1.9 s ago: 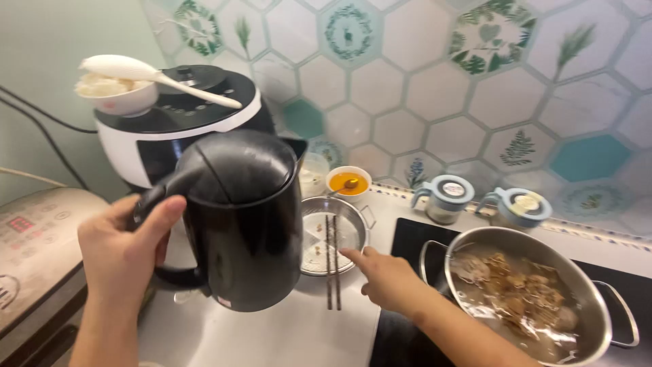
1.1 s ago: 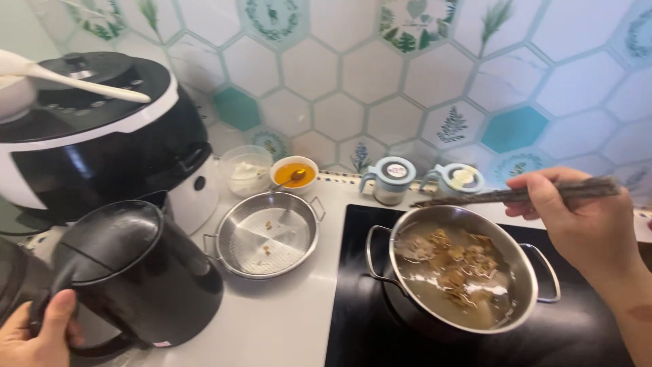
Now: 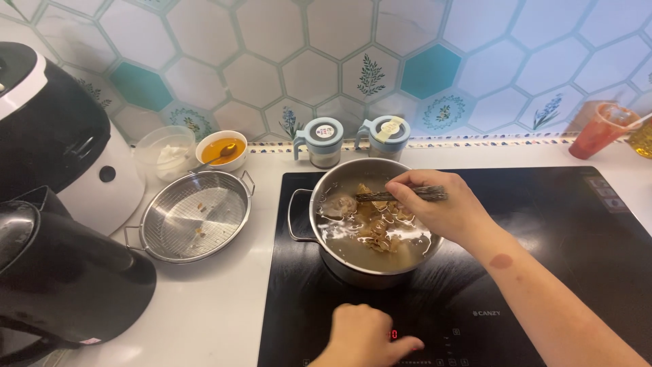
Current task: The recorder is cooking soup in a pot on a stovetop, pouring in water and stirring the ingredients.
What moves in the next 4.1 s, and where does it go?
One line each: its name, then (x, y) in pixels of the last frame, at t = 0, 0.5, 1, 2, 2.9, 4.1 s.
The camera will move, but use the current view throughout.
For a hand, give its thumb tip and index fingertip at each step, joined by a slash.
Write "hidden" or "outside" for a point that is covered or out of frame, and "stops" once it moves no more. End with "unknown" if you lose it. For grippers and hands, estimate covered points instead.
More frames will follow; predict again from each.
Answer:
pair of dark chopsticks: (400, 195) (403, 215) (454, 229) (397, 247) (455, 219) (435, 210)
left hand: (417, 348)/(382, 342) (299, 224)/(290, 231) (307, 227)/(313, 233) (308, 228)/(314, 235) stops
right hand: (392, 190)/(390, 188) (401, 222)/(394, 211) (447, 226)/(445, 224) (390, 256)/(396, 253) (465, 191)/(465, 210) (433, 193)/(438, 210)

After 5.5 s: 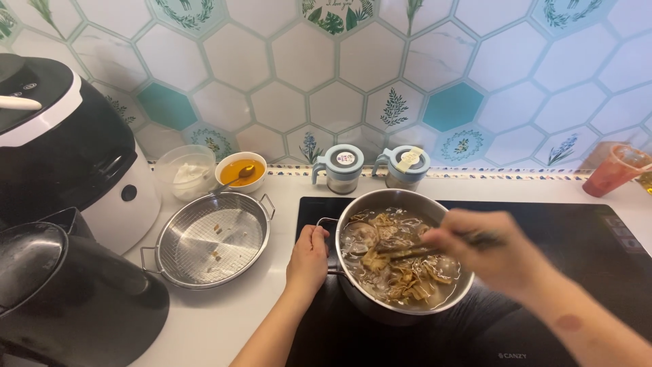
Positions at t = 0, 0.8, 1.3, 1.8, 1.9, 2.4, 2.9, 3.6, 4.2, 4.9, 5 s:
pair of dark chopsticks: (440, 247) (476, 257) (459, 265) (424, 281) (414, 287) (466, 220) (448, 230) (454, 220) (439, 238) (470, 269) (499, 249)
right hand: (433, 245)/(431, 248) (464, 244)/(466, 252) (439, 262)/(456, 263) (408, 287)/(411, 285) (392, 297)/(403, 291) (462, 196)/(459, 213) (446, 218)/(450, 227) (458, 190)/(454, 206) (445, 219)/(443, 233) (474, 244)/(470, 257) (501, 229)/(499, 238)

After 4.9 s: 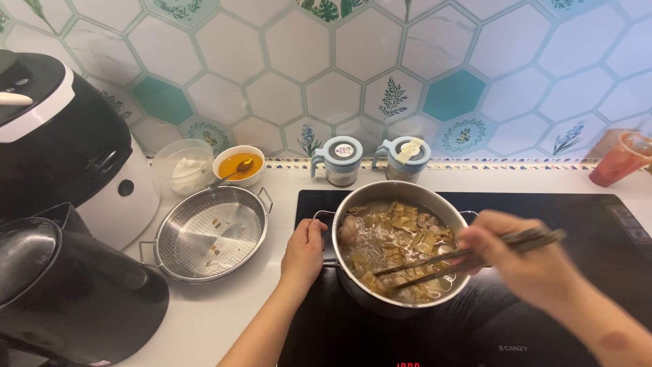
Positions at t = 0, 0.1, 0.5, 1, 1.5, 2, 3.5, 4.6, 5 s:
pair of dark chopsticks: (469, 260) (499, 240) (432, 288) (461, 249) (443, 227) (418, 213) (433, 234) (457, 226) (490, 211)
right hand: (473, 235)/(470, 248) (501, 220)/(499, 229) (419, 289)/(430, 283) (448, 234)/(455, 242) (448, 206)/(442, 221) (429, 202)/(427, 209) (429, 221)/(427, 227) (440, 211)/(455, 219) (467, 179)/(483, 199)

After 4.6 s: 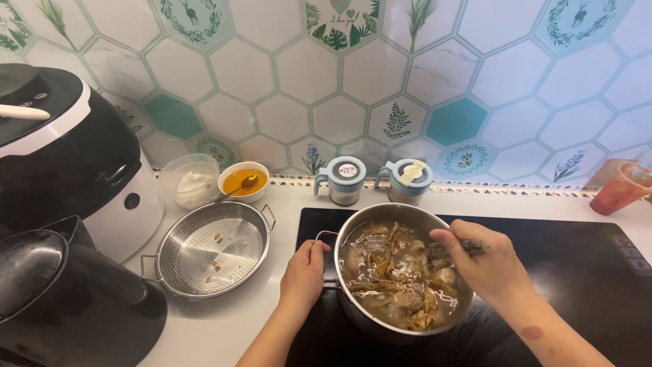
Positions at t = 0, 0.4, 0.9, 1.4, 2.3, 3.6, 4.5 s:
pair of dark chopsticks: (456, 250) (488, 237) (466, 235) (469, 260) (468, 272) (461, 264) (494, 262)
right hand: (439, 235)/(454, 243) (466, 205)/(481, 224) (459, 217)/(453, 222) (444, 224)/(454, 251) (439, 254)/(452, 271) (447, 247)/(445, 257) (496, 233)/(493, 246)

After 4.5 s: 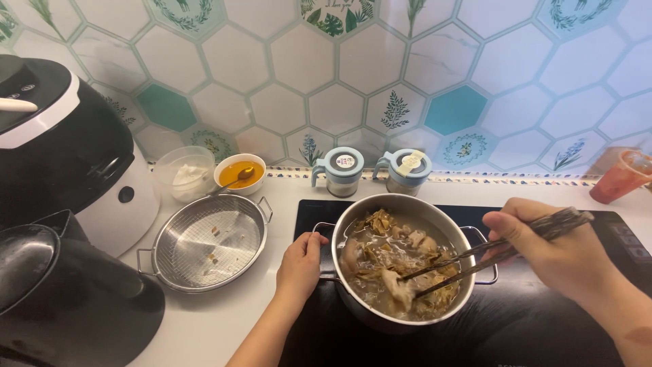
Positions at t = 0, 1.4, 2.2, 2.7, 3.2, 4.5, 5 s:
pair of dark chopsticks: (494, 252) (430, 226) (414, 237) (416, 246) (431, 233) (450, 227) (487, 225)
right hand: (496, 222)/(494, 236) (419, 218)/(437, 227) (409, 232)/(424, 238) (413, 238)/(416, 244) (435, 221)/(435, 232) (442, 216)/(444, 224) (474, 203)/(470, 214)

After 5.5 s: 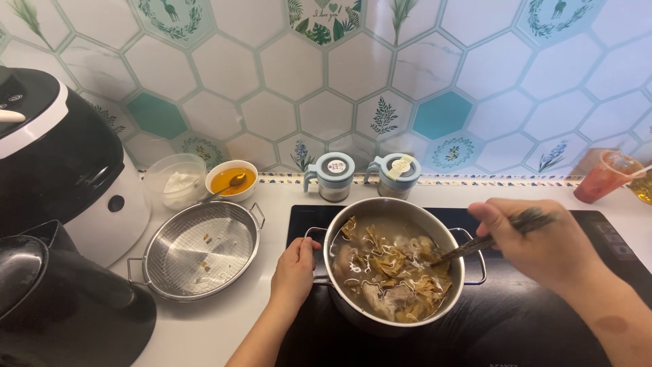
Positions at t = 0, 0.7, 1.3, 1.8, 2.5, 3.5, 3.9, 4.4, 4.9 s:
pair of dark chopsticks: (489, 239) (472, 213) (451, 250) (458, 231) (426, 283) (421, 247) (440, 264) (405, 286) (446, 238)
right hand: (472, 213)/(485, 230) (466, 200)/(459, 204) (446, 241)/(446, 241) (446, 233)/(449, 231) (410, 290)/(423, 283) (405, 236)/(419, 247) (415, 258)/(433, 267) (384, 304)/(392, 292) (435, 232)/(445, 240)

